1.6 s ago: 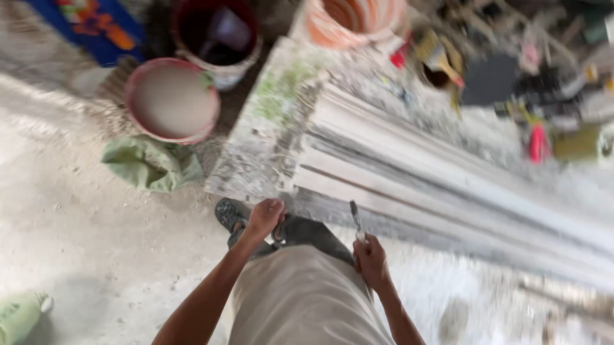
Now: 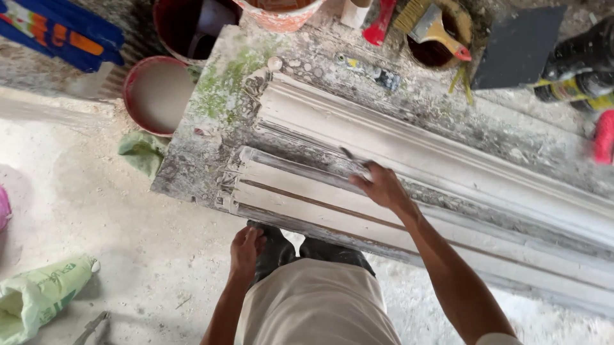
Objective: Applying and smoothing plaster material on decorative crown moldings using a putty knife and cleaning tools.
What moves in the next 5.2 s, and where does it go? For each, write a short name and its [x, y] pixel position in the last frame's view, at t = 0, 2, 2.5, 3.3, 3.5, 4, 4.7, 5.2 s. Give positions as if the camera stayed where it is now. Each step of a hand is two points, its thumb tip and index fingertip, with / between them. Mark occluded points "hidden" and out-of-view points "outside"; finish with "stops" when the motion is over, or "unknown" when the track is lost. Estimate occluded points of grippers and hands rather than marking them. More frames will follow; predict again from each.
red-handled putty knife: [357, 163] [464, 261] [450, 264] [424, 210] [385, 139] [346, 129] [480, 185] [568, 231]
long gray plaster-filled mold with brown stripe: [460, 247] [490, 236] [492, 242] [410, 211] stops
right hand: [356, 176]/[361, 173] [469, 252]/[457, 252] [456, 257]/[445, 256] [423, 207]/[414, 202] [375, 146]/[357, 145] [379, 206]/[372, 205] [448, 250]/[436, 245] [520, 300]/[506, 293]

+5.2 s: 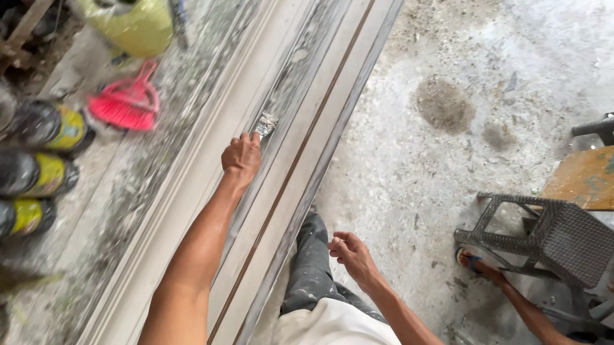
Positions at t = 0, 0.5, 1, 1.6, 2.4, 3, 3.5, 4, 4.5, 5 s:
red-handled putty knife: [260, 132] [319, 31] outside outside outside outside outside outside outside outside
left hand: [252, 147]/[254, 136] [313, 44]/[312, 38] outside outside outside outside outside outside outside outside
right hand: [336, 237]/[333, 234] [371, 117]/[366, 122] [433, 14]/[426, 25] outside outside outside outside outside outside outside

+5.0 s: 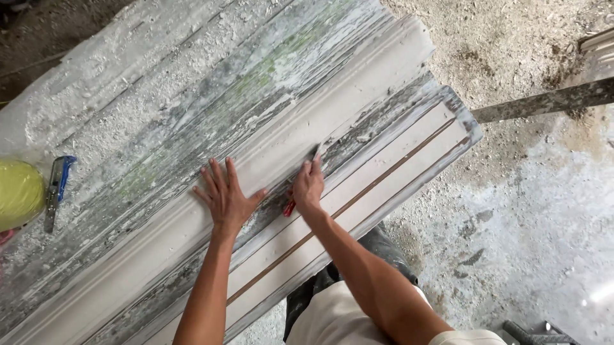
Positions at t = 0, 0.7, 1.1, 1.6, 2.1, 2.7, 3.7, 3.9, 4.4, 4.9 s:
red-handled putty knife: [306, 174] [328, 157] [390, 98] [365, 141] [406, 102] [376, 156] [321, 191] [322, 183] [361, 140] [389, 112]
left hand: [267, 191]/[226, 159] [267, 203]/[226, 162] [272, 201]/[231, 161] [276, 199]/[236, 159] [276, 201]/[237, 158] [280, 208]/[239, 163] [311, 209]/[308, 189] [323, 190]/[316, 174] [364, 148]/[356, 133] [391, 118]/[381, 104]
right hand: [307, 164]/[318, 155] [344, 129]/[339, 134] [416, 92]/[406, 103] [421, 66]/[407, 78] [448, 52]/[429, 66] [377, 157]/[363, 149] [335, 181]/[342, 174] [363, 185]/[369, 174] [386, 191]/[385, 188] [389, 189]/[385, 189]

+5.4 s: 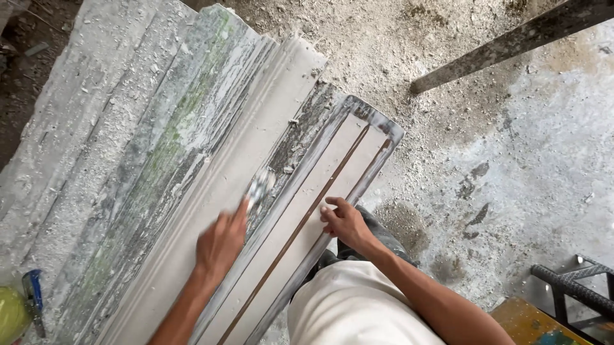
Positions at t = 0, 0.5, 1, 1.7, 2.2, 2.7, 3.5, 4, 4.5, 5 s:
red-handled putty knife: [252, 196] [308, 138] [266, 192] [328, 97] [298, 143] [339, 101] [349, 88] [350, 81] [269, 199] [357, 81]
left hand: [247, 221]/[248, 199] [297, 152]/[302, 133] [267, 206]/[266, 185] [331, 89]/[330, 106] [294, 151]/[295, 160] [309, 202]/[295, 182] [237, 260]/[226, 248] [250, 272]/[239, 262] [244, 275]/[213, 278] [249, 272]/[222, 275]
right hand: [324, 208]/[326, 201] [323, 210]/[326, 203] [337, 208]/[336, 204] [346, 200]/[342, 197] [333, 184]/[328, 189] [346, 94]/[346, 87] [352, 90]/[356, 96] [362, 99]/[374, 99] [276, 201]/[266, 194] [363, 84]/[350, 83]

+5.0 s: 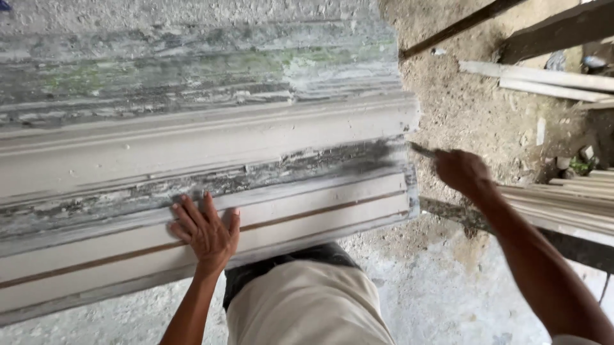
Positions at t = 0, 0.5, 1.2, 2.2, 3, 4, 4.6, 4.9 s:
red-handled putty knife: [430, 153] [349, 180] [384, 171] [317, 140] [304, 137] [384, 153] [312, 134] [271, 146]
left hand: [233, 212]/[202, 194] [231, 212]/[203, 192] [227, 205]/[199, 181] [228, 210]/[201, 180] [223, 151]/[202, 92] [221, 150]/[201, 89] stops
right hand: [433, 158]/[423, 151] [375, 201]/[366, 186] [375, 171]/[382, 169] [314, 133]/[313, 133] [315, 128]/[322, 128] [402, 133]/[390, 133] [322, 119]/[322, 122] [282, 132]/[290, 133]

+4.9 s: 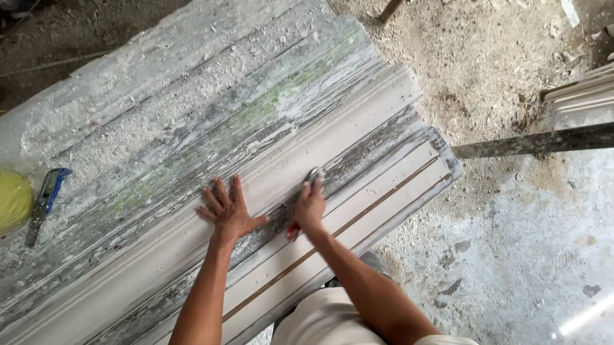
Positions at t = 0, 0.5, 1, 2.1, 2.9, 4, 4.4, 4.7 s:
red-handled putty knife: [306, 195] [343, 174] [460, 114] [357, 156] [300, 204] [332, 185] [453, 122] [349, 195]
left hand: [267, 222]/[232, 178] [269, 221]/[233, 178] [267, 223]/[231, 181] [265, 219]/[230, 181] [262, 225]/[226, 184] [260, 229]/[226, 185] [266, 230]/[230, 191] [268, 231]/[230, 194]
right hand: [310, 179]/[317, 175] [347, 152]/[353, 150] [460, 93]/[452, 96] [377, 131]/[368, 134] [307, 188]/[301, 190] [353, 159]/[339, 164] [453, 112]/[446, 121] [354, 198]/[338, 195]

